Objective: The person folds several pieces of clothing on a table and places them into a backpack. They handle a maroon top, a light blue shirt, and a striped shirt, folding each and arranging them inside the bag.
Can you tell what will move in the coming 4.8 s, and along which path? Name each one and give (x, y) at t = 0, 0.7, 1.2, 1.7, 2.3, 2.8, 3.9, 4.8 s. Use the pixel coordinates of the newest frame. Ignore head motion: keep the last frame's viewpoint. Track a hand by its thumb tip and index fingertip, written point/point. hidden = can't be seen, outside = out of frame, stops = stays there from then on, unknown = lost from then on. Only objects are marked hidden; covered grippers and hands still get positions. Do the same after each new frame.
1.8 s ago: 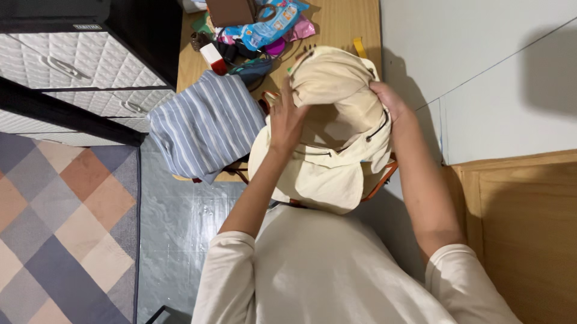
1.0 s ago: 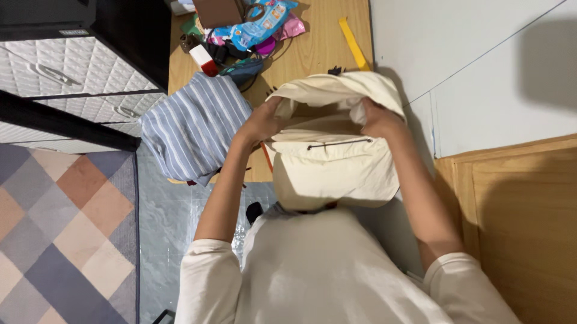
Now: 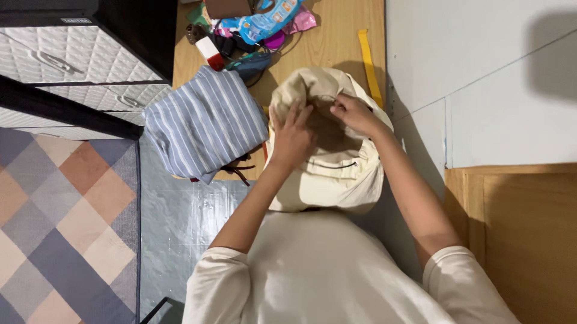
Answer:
cream backpack: (328, 144) (326, 145) (324, 145) (322, 152) (321, 158) (323, 139) (314, 139) (314, 139)
left hand: (310, 138)/(306, 134) (301, 122)/(309, 97) (288, 128)/(289, 96) (286, 139)/(283, 119) (288, 180)/(270, 133) (287, 120)/(284, 89) (234, 139)/(216, 119) (186, 152)/(186, 145)
right hand: (330, 111)/(332, 96) (335, 140)/(330, 109) (335, 111)/(331, 100) (342, 115)/(338, 105) (364, 134)/(358, 114) (381, 122)/(380, 96) (277, 125)/(273, 114) (238, 148)/(241, 152)

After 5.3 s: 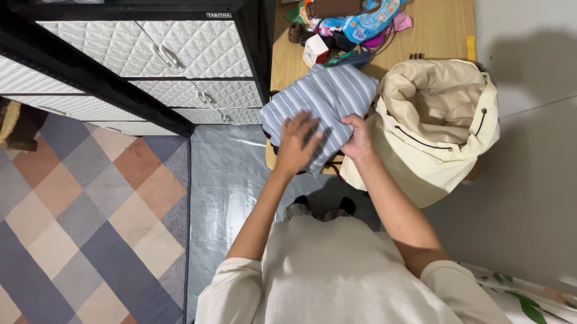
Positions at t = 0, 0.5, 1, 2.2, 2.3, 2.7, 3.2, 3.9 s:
cream backpack: (428, 132) (428, 132) (428, 132) (419, 141) (420, 140) (419, 138) (425, 128) (422, 124)
blue and white striped shirt: (320, 110) (339, 102) (350, 100) (471, 53) (439, 73) (416, 110) (417, 108) (425, 104)
left hand: (320, 134)/(315, 119) (313, 102)/(305, 85) (313, 96)/(310, 86) (411, 99)/(414, 77) (404, 101)/(410, 67) (393, 97)/(399, 87) (396, 97)/(406, 75) (437, 115)/(448, 102)
right hand: (344, 118)/(332, 109) (364, 101)/(351, 92) (384, 97)/(373, 86) (481, 74)/(539, 33) (458, 92)/(494, 47) (443, 120)/(441, 86) (429, 106)/(448, 73) (452, 100)/(455, 93)

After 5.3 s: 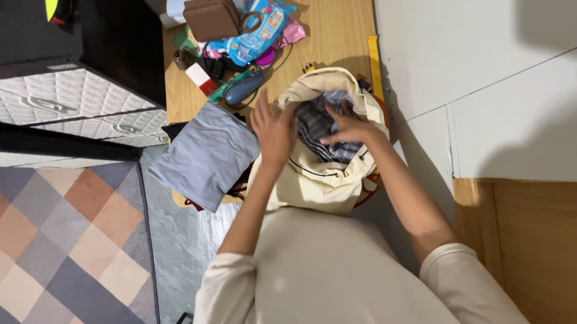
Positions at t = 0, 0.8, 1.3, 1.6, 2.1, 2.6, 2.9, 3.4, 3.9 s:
cream backpack: (320, 148) (323, 130) (320, 125) (320, 125) (320, 135) (320, 130) (320, 133) (324, 128) (324, 128)
blue and white striped shirt: (325, 126) (342, 108) (337, 109) (335, 108) (326, 116) (331, 110) (332, 113) (323, 120) (323, 120)
left hand: (293, 121)/(291, 104) (310, 125)/(307, 109) (305, 118)/(312, 105) (322, 127)/(321, 107) (311, 130)/(306, 91) (328, 150)/(335, 129) (327, 151)/(320, 122) (289, 153)/(286, 134) (213, 203)/(192, 180)
right hand: (323, 145)/(328, 105) (346, 115)/(354, 102) (320, 140)/(316, 118) (340, 118)/(339, 104) (343, 136)/(346, 99) (340, 98)/(343, 72) (349, 146)/(332, 122) (323, 143)/(318, 124) (228, 185)/(221, 175)

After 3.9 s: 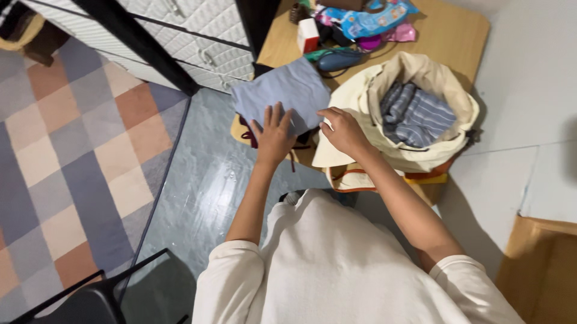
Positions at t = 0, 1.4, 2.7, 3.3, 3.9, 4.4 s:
cream backpack: (398, 124) (398, 124) (398, 124) (405, 133) (409, 129) (442, 126)
light blue shirt: (281, 97) (360, 105) (455, 99) (432, 104) (427, 115) (436, 112)
left hand: (293, 139)/(290, 108) (310, 90)/(328, 92) (452, 126)/(465, 79) (404, 104)/(414, 80) (410, 113)/(419, 103) (454, 115)/(458, 102)
right hand: (322, 125)/(319, 114) (408, 109)/(388, 89) (474, 106)/(513, 74) (447, 110)/(494, 76) (451, 125)/(465, 91) (462, 101)/(455, 94)

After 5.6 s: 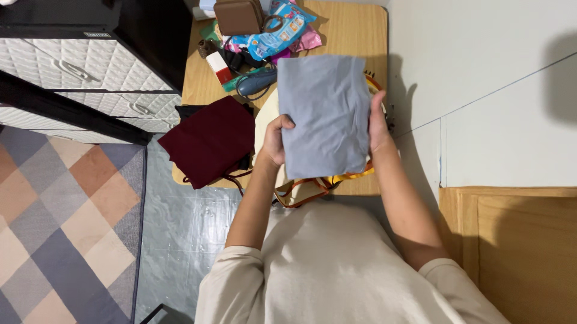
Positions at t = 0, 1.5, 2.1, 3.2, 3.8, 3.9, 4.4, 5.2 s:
cream backpack: (316, 182) (318, 133) (316, 128) (318, 127) (316, 129) (315, 127) (316, 135) (321, 131)
light blue shirt: (325, 117) (324, 118) (328, 120) (330, 116) (322, 120) (323, 120) (328, 124) (336, 119)
left hand: (290, 124)/(311, 113) (295, 114)/(298, 82) (313, 125)/(319, 109) (297, 124)/(296, 105) (281, 126)/(288, 106) (285, 125)/(292, 107) (323, 144)/(318, 111) (340, 148)/(340, 126)
right hand: (383, 94)/(350, 91) (319, 119)/(332, 93) (331, 98)/(352, 74) (312, 123)/(316, 100) (293, 121)/(316, 92) (300, 120)/(325, 90) (349, 132)/(348, 123) (365, 100)/(365, 88)

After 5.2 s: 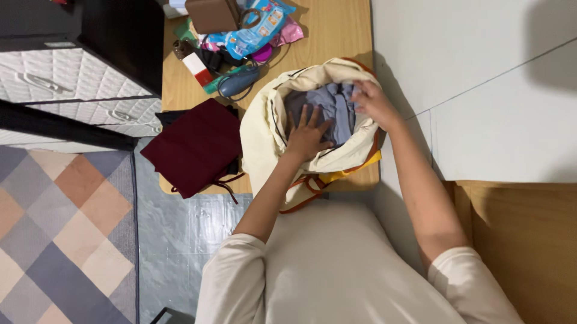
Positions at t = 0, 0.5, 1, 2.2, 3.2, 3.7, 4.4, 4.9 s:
left hand: (332, 145)/(331, 122) (292, 107)/(300, 89) (276, 121)/(271, 87) (326, 162)/(317, 143) (203, 184)/(192, 168) (171, 192)/(160, 172) (159, 168)/(146, 154) (141, 160)/(133, 151)
right hand: (354, 94)/(353, 80) (330, 110)/(336, 83) (291, 138)/(289, 110) (329, 146)/(327, 96) (226, 161)/(221, 146) (191, 187)/(200, 184) (189, 161)/(201, 158) (183, 174)/(198, 189)

